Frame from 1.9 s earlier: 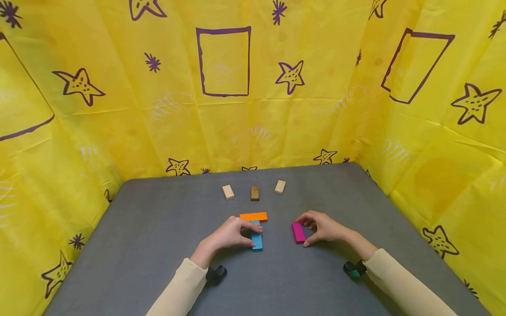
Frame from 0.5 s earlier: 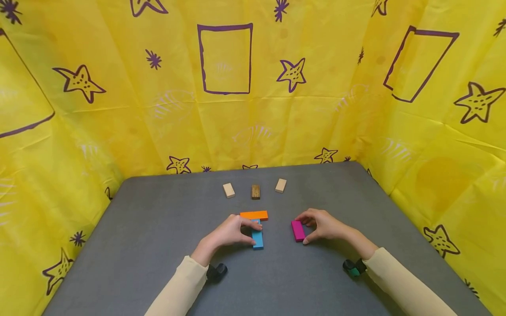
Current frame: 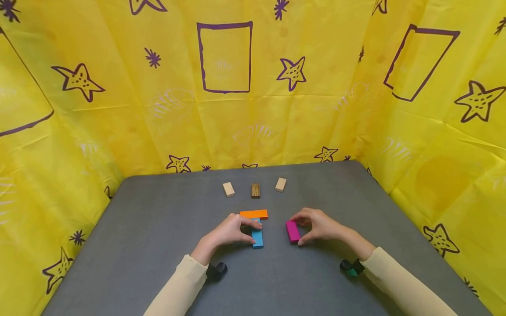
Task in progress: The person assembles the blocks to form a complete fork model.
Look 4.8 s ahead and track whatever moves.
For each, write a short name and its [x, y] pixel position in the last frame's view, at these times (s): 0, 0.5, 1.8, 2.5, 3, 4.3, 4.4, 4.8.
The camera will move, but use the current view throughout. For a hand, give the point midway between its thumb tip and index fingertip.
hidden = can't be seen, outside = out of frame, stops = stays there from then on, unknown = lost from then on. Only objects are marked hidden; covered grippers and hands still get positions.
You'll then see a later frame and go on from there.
magenta block: [293, 231] [288, 234] [273, 247] [266, 254] [264, 257] stops
right hand: [292, 235] [287, 238] [271, 251] [264, 258] stops

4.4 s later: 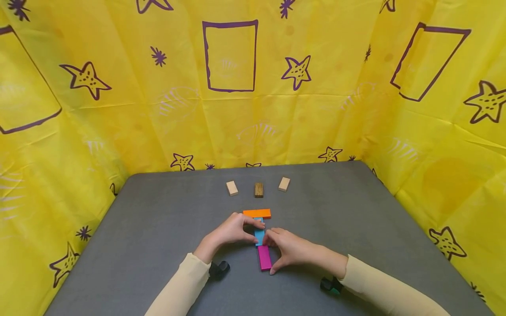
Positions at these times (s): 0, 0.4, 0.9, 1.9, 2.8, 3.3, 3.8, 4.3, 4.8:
right hand: [264, 261] [264, 260] [266, 260] [265, 261] [265, 261] [265, 261] [264, 261] [264, 261] [271, 238]

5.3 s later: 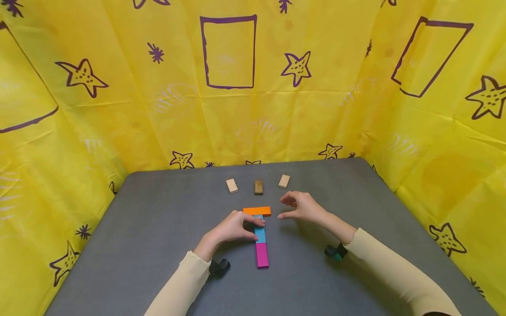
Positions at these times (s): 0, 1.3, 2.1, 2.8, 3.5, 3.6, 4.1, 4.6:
light wooden block: [284, 181] [284, 181] [283, 182] [283, 182] [277, 185] [276, 186] [275, 190] [271, 194]
right hand: [277, 211] [288, 182] [283, 183] [283, 183] [277, 187] [276, 188] [273, 192] [270, 196]

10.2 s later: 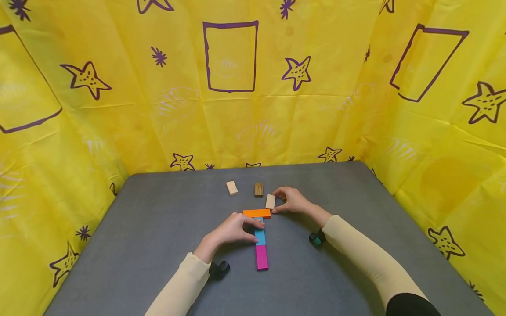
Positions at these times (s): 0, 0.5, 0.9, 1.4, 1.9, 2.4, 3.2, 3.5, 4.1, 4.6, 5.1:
dark brown wooden block: [259, 190] [259, 190] [259, 190] [259, 190] [259, 189] [259, 189] [259, 187] [259, 188] [258, 193] [257, 198] [257, 200]
right hand: [270, 205] [270, 197] [264, 188] [258, 188] [257, 190] [256, 190] [257, 189] [257, 189] [256, 195] [255, 200] [254, 202]

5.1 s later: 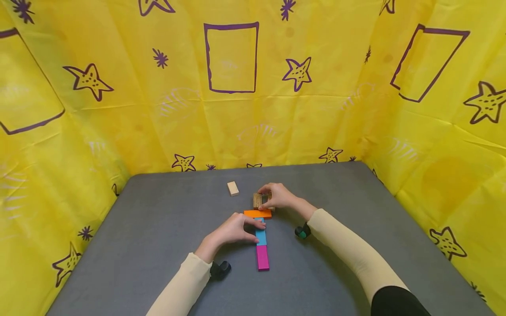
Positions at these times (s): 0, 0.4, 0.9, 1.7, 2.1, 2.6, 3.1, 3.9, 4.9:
right hand: [255, 202] [256, 203] [256, 204] [255, 204] [255, 202] [255, 202] [255, 203] [261, 197] [266, 208]

